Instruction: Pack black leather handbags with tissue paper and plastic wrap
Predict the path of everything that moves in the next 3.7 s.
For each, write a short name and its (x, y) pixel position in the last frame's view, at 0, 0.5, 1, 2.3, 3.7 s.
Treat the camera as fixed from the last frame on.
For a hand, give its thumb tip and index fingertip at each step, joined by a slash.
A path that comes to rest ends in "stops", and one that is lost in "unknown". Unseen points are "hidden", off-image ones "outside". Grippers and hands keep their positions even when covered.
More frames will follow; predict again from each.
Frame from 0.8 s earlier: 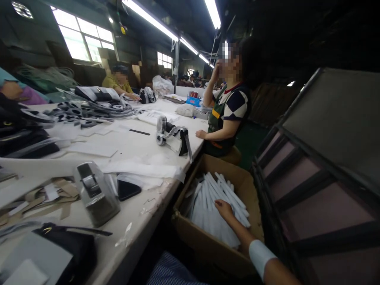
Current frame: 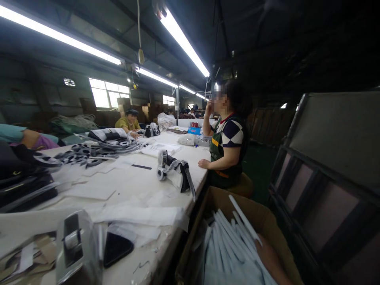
white foam rod: (245, 220) (177, 249) hidden hidden hidden
right hand: (255, 238)/(252, 237) (203, 283)/(196, 262) unknown

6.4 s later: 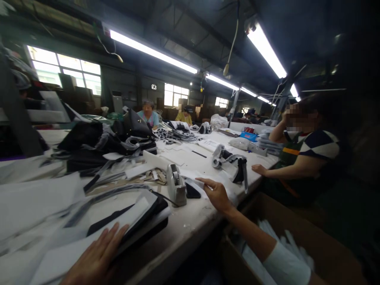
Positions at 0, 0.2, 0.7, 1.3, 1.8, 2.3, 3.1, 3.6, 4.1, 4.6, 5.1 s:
black leather handbag with white padding sheets: (110, 228) (98, 232) (85, 228) (89, 227) (85, 225) (80, 222) (81, 226) (90, 233) (95, 236) (112, 243) (112, 243)
white foam rod: hidden hidden (115, 206) (114, 207) (102, 205) (100, 203) (100, 208) (116, 220) (137, 221) hidden hidden
translucent tissue paper strip: (199, 188) (205, 215) (156, 237) (144, 226) (160, 229) (158, 241) (154, 233) (154, 244) (155, 257) hidden hidden
left hand: (102, 262)/(124, 230) (99, 249)/(115, 216) (83, 235)/(90, 204) (76, 242)/(88, 205) (66, 240)/(71, 206) (69, 235)/(69, 205) (62, 243)/(68, 208) (68, 260)/(85, 216) (89, 256)/(113, 219) (113, 252)/(131, 226) (127, 256)/(141, 232)
right hand: (203, 185)/(195, 179) (183, 208)/(174, 200) (143, 248)/(130, 229) (133, 203)/(128, 202) (144, 242)/(140, 232) (144, 221)/(144, 230) (138, 205)/(141, 203) unknown

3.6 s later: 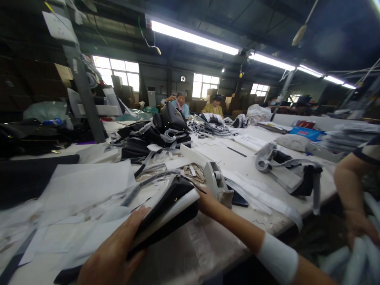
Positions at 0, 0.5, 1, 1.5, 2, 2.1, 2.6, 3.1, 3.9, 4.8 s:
black leather handbag with white padding sheets: (145, 222) (149, 226) (163, 239) stops
white foam rod: (167, 217) (187, 223) hidden hidden hidden hidden hidden hidden hidden hidden
translucent tissue paper strip: (201, 248) (205, 265) hidden hidden hidden hidden hidden hidden hidden (187, 197)
left hand: (132, 244)/(143, 207) (147, 247)/(167, 217) (169, 253)/(184, 229) (181, 260)/(193, 237) (187, 268)/(190, 242) (194, 251)/(189, 241) (174, 250)/(193, 231) (187, 262)/(192, 238) (197, 246)/(198, 240) (196, 247)/(197, 242)

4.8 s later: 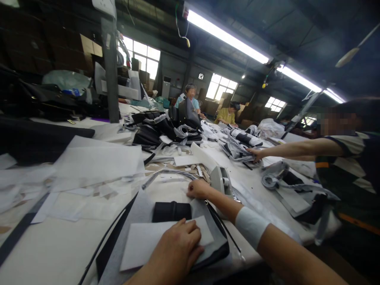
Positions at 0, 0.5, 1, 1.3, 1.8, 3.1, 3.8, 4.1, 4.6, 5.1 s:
translucent tissue paper strip: (191, 196) (189, 196) (195, 205) (200, 208) (199, 198) (198, 189) (201, 217) (200, 222) (201, 209) (198, 204)
right hand: (187, 192)/(190, 190) (187, 203)/(189, 199) (201, 202)/(191, 204) (200, 207)/(193, 207) (202, 201)/(196, 204) (196, 202)/(192, 200) (204, 209)/(194, 212) (202, 220)/(193, 219) (203, 205)/(197, 206) (199, 205)/(196, 206)

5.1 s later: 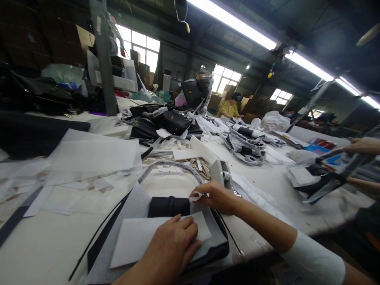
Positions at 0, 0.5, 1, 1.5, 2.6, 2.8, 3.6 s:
translucent tissue paper strip: (196, 199) (204, 233) (202, 230) (204, 236) (207, 236) outside (215, 282)
left hand: (197, 241)/(199, 235) (195, 242)/(202, 236) (194, 243)/(201, 236) (197, 270)/(210, 244) (194, 270)/(208, 248) (193, 272)/(208, 248) (187, 261)/(208, 247)
right hand: (196, 200)/(193, 201) (208, 223)/(193, 222) (208, 256)/(195, 234) (208, 273)/(201, 246) outside/(213, 284) outside outside

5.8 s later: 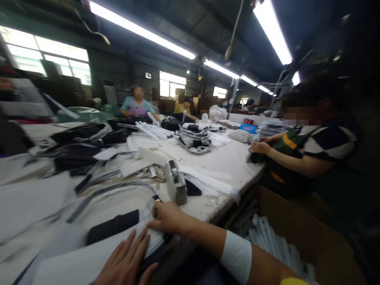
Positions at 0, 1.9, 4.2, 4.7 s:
translucent tissue paper strip: (151, 230) hidden (143, 225) (148, 232)
right hand: (145, 229)/(151, 218) (177, 195)/(180, 201) (127, 209)/(132, 206) (140, 221)/(138, 204)

